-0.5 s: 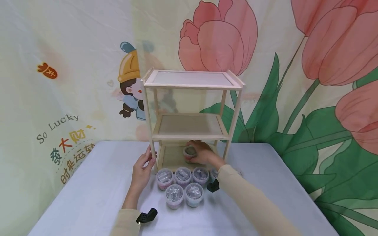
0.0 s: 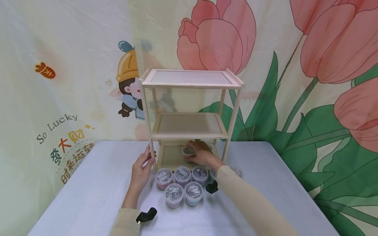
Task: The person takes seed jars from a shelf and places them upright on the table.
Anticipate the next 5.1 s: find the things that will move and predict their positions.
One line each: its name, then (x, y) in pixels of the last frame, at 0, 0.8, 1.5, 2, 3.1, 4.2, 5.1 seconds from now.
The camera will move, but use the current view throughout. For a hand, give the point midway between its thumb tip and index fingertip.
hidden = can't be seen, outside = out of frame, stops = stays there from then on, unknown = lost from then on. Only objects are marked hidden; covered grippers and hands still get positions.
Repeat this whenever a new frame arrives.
clear seed jar with pink label: (188, 153) (189, 151) (204, 158) (215, 172) (214, 190) stops
right hand: (185, 154) (185, 152) (200, 162) (211, 176) (211, 195) (210, 196) (218, 187)

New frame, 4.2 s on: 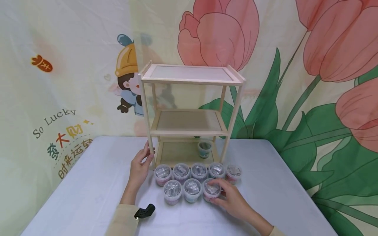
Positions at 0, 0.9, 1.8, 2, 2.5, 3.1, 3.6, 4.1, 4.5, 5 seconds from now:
clear seed jar with teal label: (204, 149) (204, 149) (204, 149) (203, 149) (204, 149) (203, 147) (211, 153) (231, 170) (234, 183) (230, 189)
right hand: (208, 194) (216, 184) (200, 148) (200, 148) (201, 151) (200, 148) (208, 156) (228, 172) (230, 187) (227, 193)

